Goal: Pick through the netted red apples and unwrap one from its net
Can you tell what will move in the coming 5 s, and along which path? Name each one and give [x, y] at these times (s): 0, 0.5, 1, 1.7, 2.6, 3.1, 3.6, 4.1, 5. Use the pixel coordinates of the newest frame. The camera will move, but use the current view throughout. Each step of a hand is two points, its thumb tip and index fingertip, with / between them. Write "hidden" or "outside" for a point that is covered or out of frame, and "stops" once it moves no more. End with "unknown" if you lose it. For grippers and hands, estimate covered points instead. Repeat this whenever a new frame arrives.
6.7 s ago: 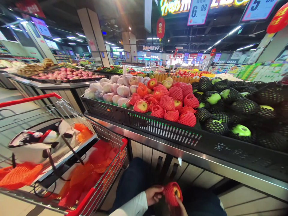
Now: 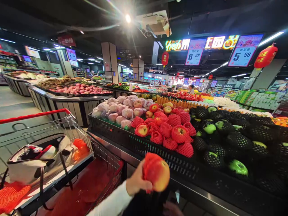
red-yellow apple: [158, 174] outside outside outside outside outside outside outside outside
orange foam net sleeve: [150, 167] outside outside outside outside outside outside outside outside
left hand: [151, 188]/[156, 158] outside/[171, 212] outside outside outside outside outside outside outside

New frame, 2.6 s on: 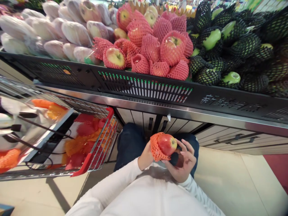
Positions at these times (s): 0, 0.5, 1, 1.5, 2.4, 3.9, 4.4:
red-yellow apple: [166, 145] [164, 144] [170, 147] [175, 149] [173, 150] [163, 146] [162, 145]
orange foam net sleeve: [157, 148] [159, 152] [162, 150] [166, 151] [167, 148] [161, 141] [161, 143]
left hand: [164, 148]/[164, 136] [165, 154]/[163, 139] [173, 162]/[166, 134] [164, 168]/[171, 152] [158, 143]/[161, 143] [168, 158]/[162, 137] [166, 155]/[161, 134]
right hand: [164, 159]/[180, 152] [169, 164]/[172, 168] [168, 167]/[178, 135] [170, 159]/[179, 140] [164, 160]/[176, 140] [174, 141]/[170, 140] [170, 145]/[164, 136]

